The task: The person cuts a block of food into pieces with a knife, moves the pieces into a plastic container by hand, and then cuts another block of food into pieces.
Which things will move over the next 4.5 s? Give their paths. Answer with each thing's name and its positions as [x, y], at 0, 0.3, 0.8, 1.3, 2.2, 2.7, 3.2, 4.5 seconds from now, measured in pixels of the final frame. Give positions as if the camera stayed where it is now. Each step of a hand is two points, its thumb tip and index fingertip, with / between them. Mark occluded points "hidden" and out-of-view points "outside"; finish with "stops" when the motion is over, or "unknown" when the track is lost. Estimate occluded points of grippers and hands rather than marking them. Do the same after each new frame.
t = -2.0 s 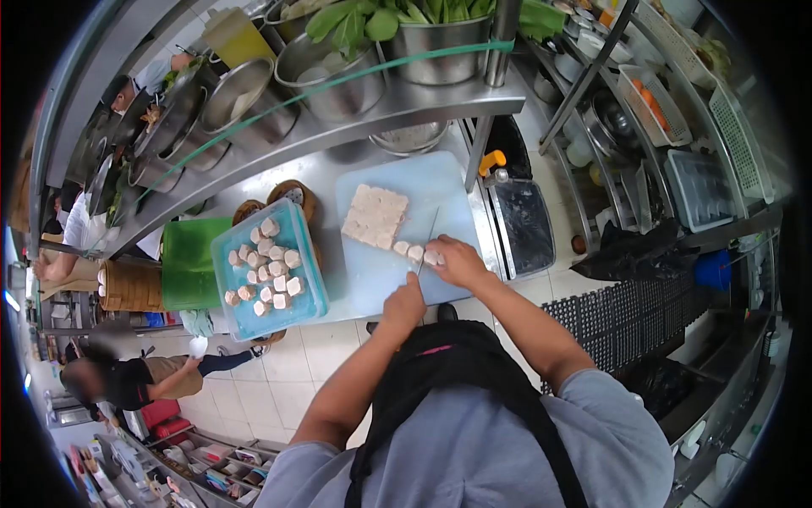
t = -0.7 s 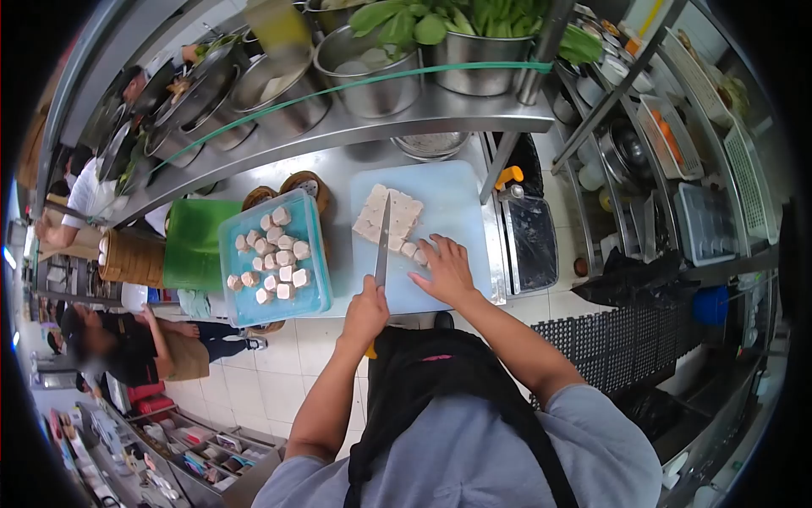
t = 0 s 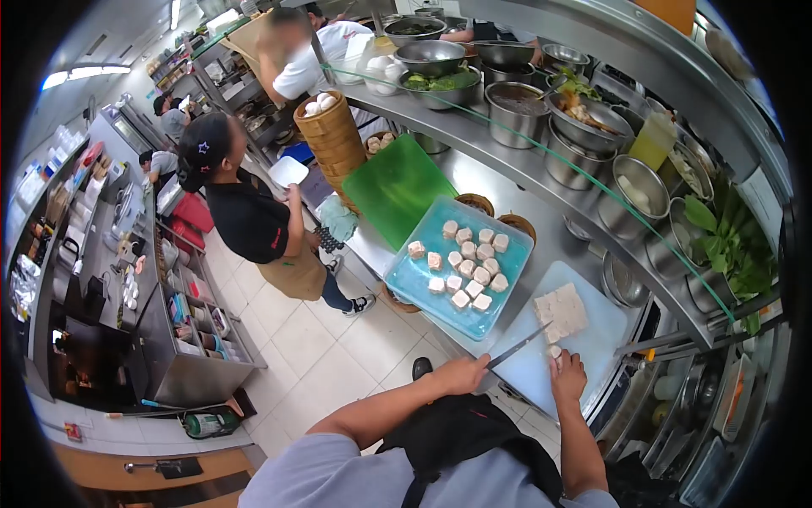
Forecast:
knife with yellow handle: [497, 361] [490, 339] [448, 341] [439, 332] [438, 328] [427, 335] [472, 349] [528, 385]
pale pink block of food: [561, 311] [561, 311] [561, 311] [561, 311] [561, 311] [561, 311] [554, 322] [580, 360]
small pale food cube: [558, 362] [580, 368] [431, 237] [442, 214] [442, 215] [442, 215] [442, 215] hidden
left hand: [487, 372]/[484, 363] [475, 354]/[472, 345] [433, 351]/[435, 344] [422, 342]/[425, 334] [425, 336]/[430, 329] [410, 346]/[408, 341] [467, 362]/[466, 354] [513, 398]/[507, 391]
right hand: [555, 362]/[565, 352] [571, 360]/[577, 358] [422, 238]/[432, 227] [440, 216]/[448, 205] [470, 268]/[480, 249] [553, 265]/[568, 262] [556, 316]/[577, 315] [585, 375]/[591, 369]

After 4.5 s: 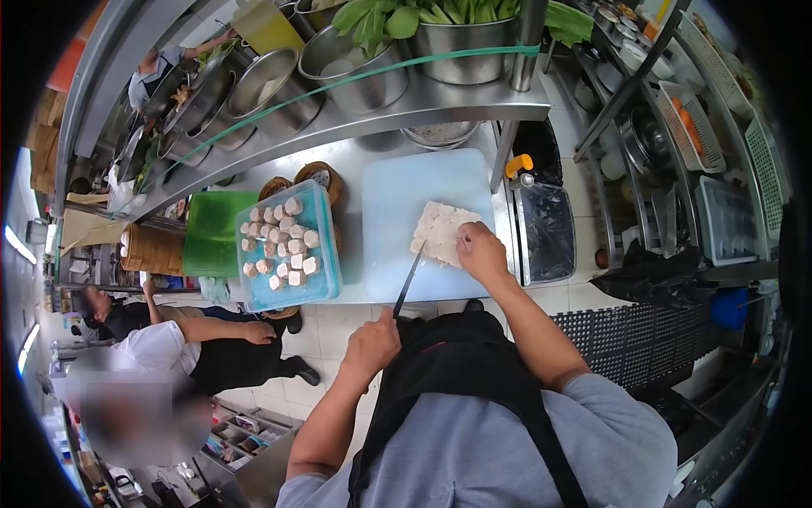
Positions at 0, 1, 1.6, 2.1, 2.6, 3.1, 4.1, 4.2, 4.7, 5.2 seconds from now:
knife with yellow handle: [401, 300] [405, 315] [407, 314] [410, 315] [402, 310] [402, 312] [404, 313] [404, 312] [405, 313] [399, 309]
left hand: [395, 323]/[386, 320] [401, 332]/[400, 333] [403, 336]/[401, 333] [404, 338]/[402, 333] [401, 332]/[399, 332] [398, 332]/[395, 325] [401, 331]/[395, 327] [402, 332]/[396, 328] [403, 334]/[397, 326] [393, 328]/[389, 322]
right hand: [461, 243]/[464, 232] [385, 278]/[386, 279] [389, 278]/[390, 279] [389, 280]/[391, 280] [389, 279]/[391, 279] [386, 274]/[388, 275] [388, 280]/[391, 281] [388, 283]/[390, 282] [392, 284]/[394, 283] [407, 269]/[398, 262]

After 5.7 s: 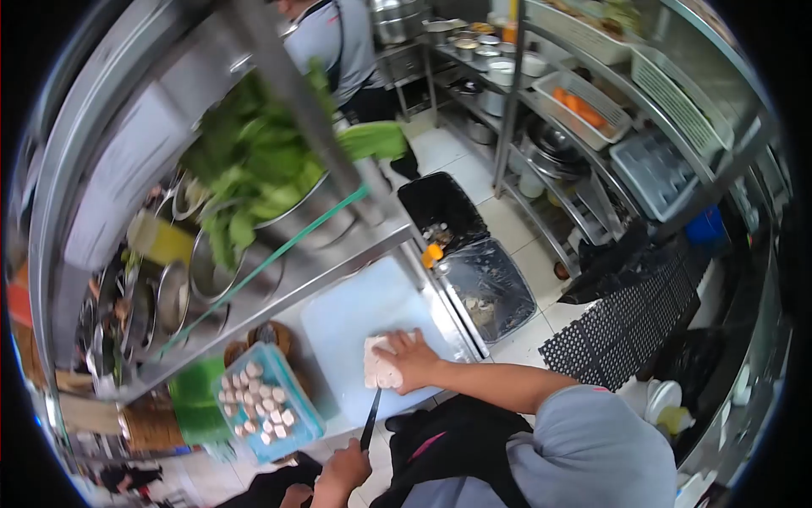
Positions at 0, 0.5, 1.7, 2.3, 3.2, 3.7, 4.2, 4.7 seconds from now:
knife with yellow handle: [369, 428] [338, 420] [330, 388] [338, 382] [340, 378] [340, 371] stops
left hand: [366, 455]/[355, 450] [326, 452]/[322, 429] [268, 383]/[288, 397] [285, 372]/[298, 390] [292, 367]/[303, 385] [291, 353]/[302, 373] [300, 351]/[307, 369] [289, 363]/[299, 383]
right hand: [402, 389]/[379, 348] [408, 379]/[395, 333] [413, 380]/[390, 330] unknown

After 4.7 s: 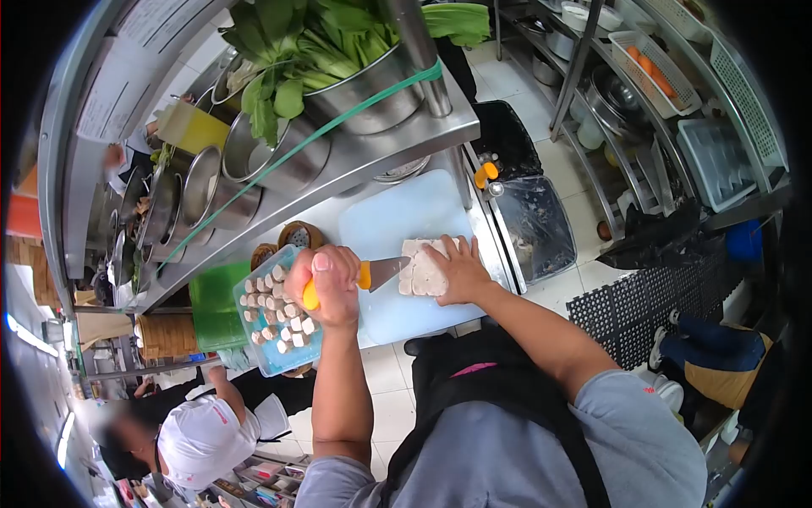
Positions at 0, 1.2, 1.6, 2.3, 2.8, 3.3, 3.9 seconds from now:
knife with yellow handle: [373, 273] [395, 281] [397, 284] [395, 260] [392, 256] stops
left hand: [322, 256]/[329, 281] [351, 261]/[352, 280] [343, 243]/[348, 267] [343, 223]/[354, 251] [338, 223]/[350, 251] stops

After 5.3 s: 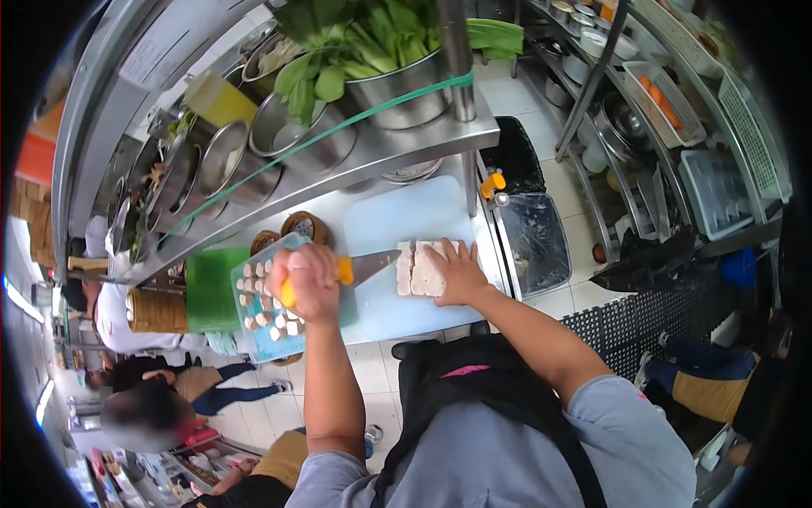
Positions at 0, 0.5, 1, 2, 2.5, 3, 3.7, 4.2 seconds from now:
knife with yellow handle: [355, 269] [384, 290] [364, 305] [393, 292] [392, 275] [398, 278] [402, 270] hidden
left hand: [295, 254]/[306, 275] [357, 274]/[358, 294] [294, 291]/[308, 309] [351, 257]/[355, 284] [357, 238]/[361, 262] [375, 251]/[375, 276] [376, 236]/[378, 263] [388, 258]/[381, 267]

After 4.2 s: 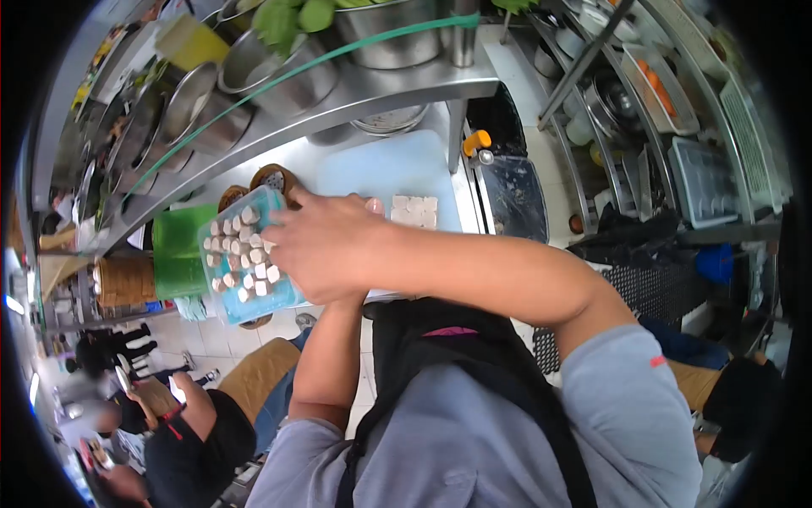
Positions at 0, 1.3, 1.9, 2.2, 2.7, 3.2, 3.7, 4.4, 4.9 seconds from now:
knife with yellow handle: hidden [377, 308] [392, 327] [390, 329] [363, 329] [336, 309] [344, 274] [378, 252] [388, 243]
pale pink block of food: [414, 215] [404, 232] [403, 233] [401, 233] [403, 234] [405, 234] [405, 228] [414, 226] [414, 226]
left hand: [364, 211]/[356, 221] [377, 366]/[374, 372] [400, 381]/[394, 374] [395, 371]/[384, 357] [363, 371]/[350, 348] [328, 306]/[313, 287] [311, 244]/[323, 265] [327, 218]/[344, 245] [341, 202]/[355, 233]
right hand: [315, 272]/[318, 257] [421, 263]/[412, 201] [423, 261]/[413, 201] [424, 261]/[412, 200] [422, 258]/[417, 196] stops

